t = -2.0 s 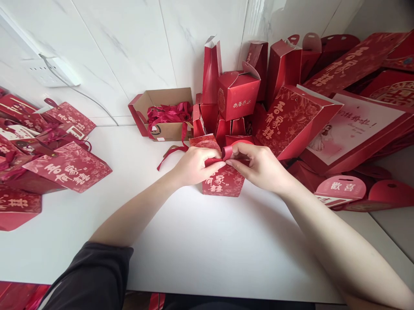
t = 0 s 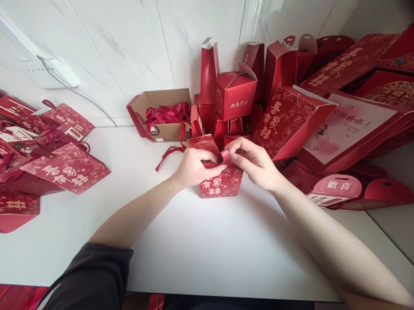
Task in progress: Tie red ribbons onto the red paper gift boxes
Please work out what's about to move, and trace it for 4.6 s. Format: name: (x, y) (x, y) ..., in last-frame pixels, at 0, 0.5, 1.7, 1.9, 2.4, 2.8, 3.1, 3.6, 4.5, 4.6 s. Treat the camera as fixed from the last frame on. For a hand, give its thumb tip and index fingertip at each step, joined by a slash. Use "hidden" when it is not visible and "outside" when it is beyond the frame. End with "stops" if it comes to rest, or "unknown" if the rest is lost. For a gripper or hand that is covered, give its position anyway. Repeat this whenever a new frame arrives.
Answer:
short red ribbon loop with gold stud: (224, 156) (222, 151) (219, 149) (219, 148) (217, 149) (215, 145) (215, 146) (217, 149) stops
left hand: (227, 167)/(219, 171) (226, 165)/(213, 174) (220, 161)/(208, 170) (218, 157)/(200, 166) (219, 160)/(208, 166) (218, 157)/(209, 165) (218, 157)/(209, 164) (219, 161)/(217, 164) (213, 160)/(207, 164) (214, 160)/(212, 162)
right hand: (231, 153)/(230, 159) (228, 159)/(216, 159) (225, 162)/(218, 157) (223, 167)/(224, 157) (223, 164)/(225, 159) (223, 164)/(222, 159) (223, 164)/(221, 159) (230, 153)/(229, 154) (222, 159)/(221, 160) (223, 158)/(221, 159)

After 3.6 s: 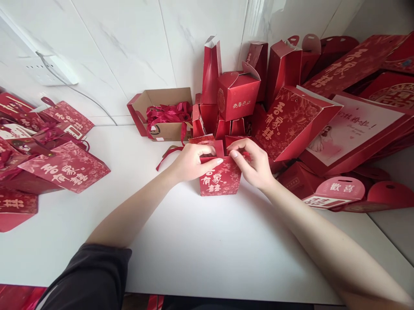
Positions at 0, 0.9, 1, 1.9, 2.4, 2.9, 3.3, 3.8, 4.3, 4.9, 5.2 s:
short red ribbon loop with gold stud: (219, 149) (218, 150) (218, 150) (226, 149) (227, 146) (226, 148) (227, 144) (225, 139) stops
left hand: (222, 161)/(219, 164) (215, 160)/(209, 164) (216, 160)/(213, 162) (229, 164)/(225, 162) (228, 162)/(222, 164) (228, 165)/(224, 162) (222, 160)/(221, 152) (207, 156)/(217, 154) (209, 159)/(217, 154) stops
right hand: (233, 154)/(231, 154) (224, 159)/(224, 160) (225, 158)/(224, 159) (227, 154)/(230, 157) (233, 151)/(224, 146) (234, 150)/(222, 146) (244, 142)/(238, 148) (242, 149)/(228, 158) stops

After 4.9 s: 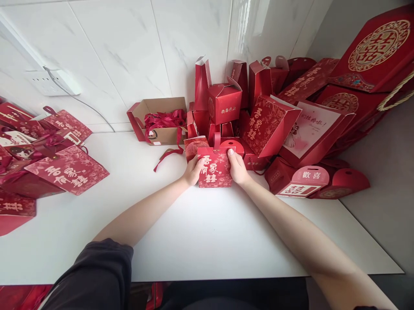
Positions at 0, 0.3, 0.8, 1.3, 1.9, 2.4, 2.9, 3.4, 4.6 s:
red floral gift box with gold characters: (214, 168) (214, 168) (215, 167) (216, 178) (225, 180) (215, 198) (116, 136) (101, 135) (81, 135)
short red ribbon loop with gold stud: (217, 140) (218, 141) (217, 140) (215, 150) (230, 151) (226, 171) (101, 114) (88, 115) (63, 118)
left hand: (203, 158)/(211, 155) (203, 158)/(211, 154) (203, 158)/(211, 154) (198, 161)/(213, 166) (218, 174)/(218, 174) (205, 201)/(197, 189) (118, 144)/(103, 141) (134, 153)/(127, 143) (143, 124)/(137, 117)
right hand: (230, 149)/(218, 155) (230, 149)/(218, 155) (230, 149)/(218, 155) (230, 152)/(226, 163) unknown

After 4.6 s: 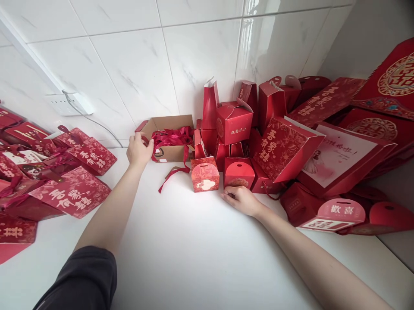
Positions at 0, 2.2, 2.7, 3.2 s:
red gift box with window: (144, 135) hidden (106, 132) (218, 180)
right hand: (223, 195)/(230, 201) (223, 195)/(228, 202) (223, 196)/(229, 203) (253, 173)/(243, 166)

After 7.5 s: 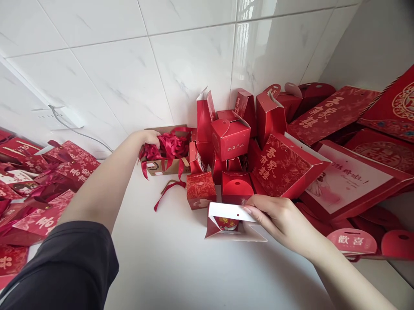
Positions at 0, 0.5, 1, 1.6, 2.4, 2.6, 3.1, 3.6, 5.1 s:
red gift box with window: (234, 224) (233, 222) (233, 222) (232, 223) (232, 222) (231, 222) (231, 232) (250, 264) (242, 249)
short red ribbon loop with gold stud: hidden hidden hidden hidden hidden hidden (168, 139) (257, 257) (253, 214)
bunch of red satin ribbons: (164, 147) (172, 147) (169, 149) (167, 152) (168, 155) stops
left hand: (161, 147)/(164, 141) (184, 157)/(184, 151) unknown
right hand: (248, 209)/(253, 221) (247, 208)/(251, 219) (247, 209)/(251, 220) (246, 209)/(250, 221) (245, 208)/(248, 219) (246, 209)/(249, 221) (246, 215)/(250, 224) (277, 257)/(272, 242) (256, 219)/(253, 225)

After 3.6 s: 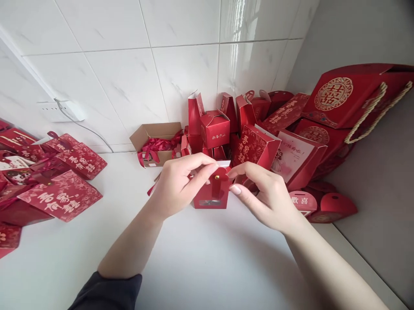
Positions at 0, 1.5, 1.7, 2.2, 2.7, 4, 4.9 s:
red gift box with window: (212, 188) (214, 197) (214, 197) (209, 194) stops
short red ribbon loop with gold stud: (217, 183) (222, 173) (222, 173) (216, 184) (217, 184) (223, 187) (230, 196)
left hand: (216, 168)/(219, 173) (217, 174)/(216, 179) (217, 175)/(216, 179) (213, 176)/(221, 173) (218, 175)/(220, 176) (222, 179)/(223, 182) (233, 176)/(235, 178)
right hand: (230, 185)/(230, 183) (226, 178)/(222, 180) (225, 178)/(222, 181) (228, 182)/(227, 176) (226, 182)/(225, 179) (227, 178)/(223, 175) (233, 175)/(226, 172)

